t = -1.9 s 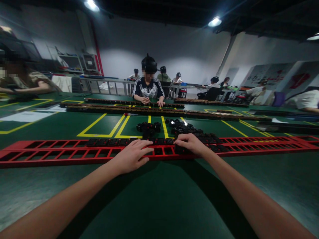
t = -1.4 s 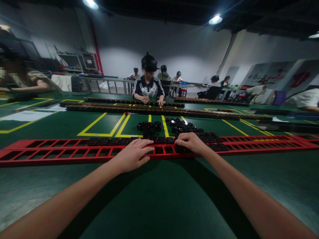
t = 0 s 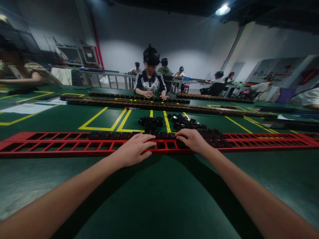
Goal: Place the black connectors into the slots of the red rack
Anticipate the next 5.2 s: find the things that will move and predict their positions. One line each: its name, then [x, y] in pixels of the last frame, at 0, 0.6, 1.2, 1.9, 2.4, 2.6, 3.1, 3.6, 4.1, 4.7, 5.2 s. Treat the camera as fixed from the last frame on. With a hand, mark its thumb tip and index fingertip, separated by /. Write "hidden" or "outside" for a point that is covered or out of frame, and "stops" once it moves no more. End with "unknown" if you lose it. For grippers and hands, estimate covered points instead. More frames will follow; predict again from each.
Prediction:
left hand: [150, 152]/[156, 145] [150, 152]/[156, 146] [150, 152]/[156, 146] [150, 152]/[155, 146] [150, 152]/[155, 146] [150, 152]/[155, 146] [150, 152]/[156, 146] [150, 152]/[156, 146] [150, 152]/[156, 146] [150, 150]/[156, 141] [152, 125]/[145, 128]
right hand: [177, 136]/[174, 137] [187, 129]/[187, 131] [185, 131]/[181, 131] [185, 131]/[183, 130] [185, 131]/[183, 130] [185, 131]/[183, 129] [186, 131]/[184, 125] [186, 131]/[183, 133] [186, 130]/[184, 129] stops

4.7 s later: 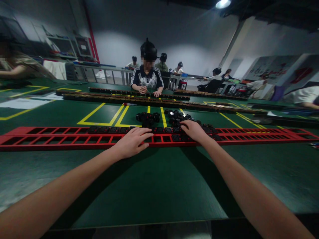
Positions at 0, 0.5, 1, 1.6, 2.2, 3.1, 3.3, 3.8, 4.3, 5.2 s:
black connector: hidden [145, 118] [147, 122] [155, 135] [157, 137] stops
left hand: [147, 143]/[153, 135] [149, 120]/[143, 123] [151, 127]/[151, 119] [156, 141]/[161, 130] [158, 142]/[162, 132] [158, 140]/[161, 133] [158, 141]/[162, 134] [158, 139]/[161, 136] stops

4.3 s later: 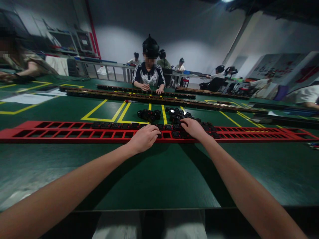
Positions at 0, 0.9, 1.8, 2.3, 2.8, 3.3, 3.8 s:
black connector: [159, 135] [158, 135] [157, 134] [156, 135] [156, 134] [157, 132] [165, 133]

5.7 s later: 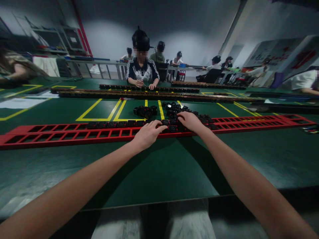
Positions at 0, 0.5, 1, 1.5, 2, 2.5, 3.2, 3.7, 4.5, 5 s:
left hand: [157, 130]/[166, 126] [161, 134]/[166, 131] stops

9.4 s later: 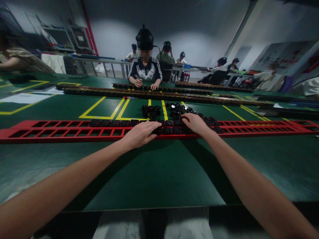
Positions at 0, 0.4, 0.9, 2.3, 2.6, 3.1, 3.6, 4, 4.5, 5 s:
left hand: [156, 135]/[162, 125] [156, 134]/[162, 125] [156, 134]/[162, 125] [156, 134]/[162, 127] [156, 134]/[162, 127] [156, 134]/[162, 127] [156, 134]/[162, 127] [156, 134]/[162, 127] [156, 133]/[162, 127] [152, 123]/[154, 120]

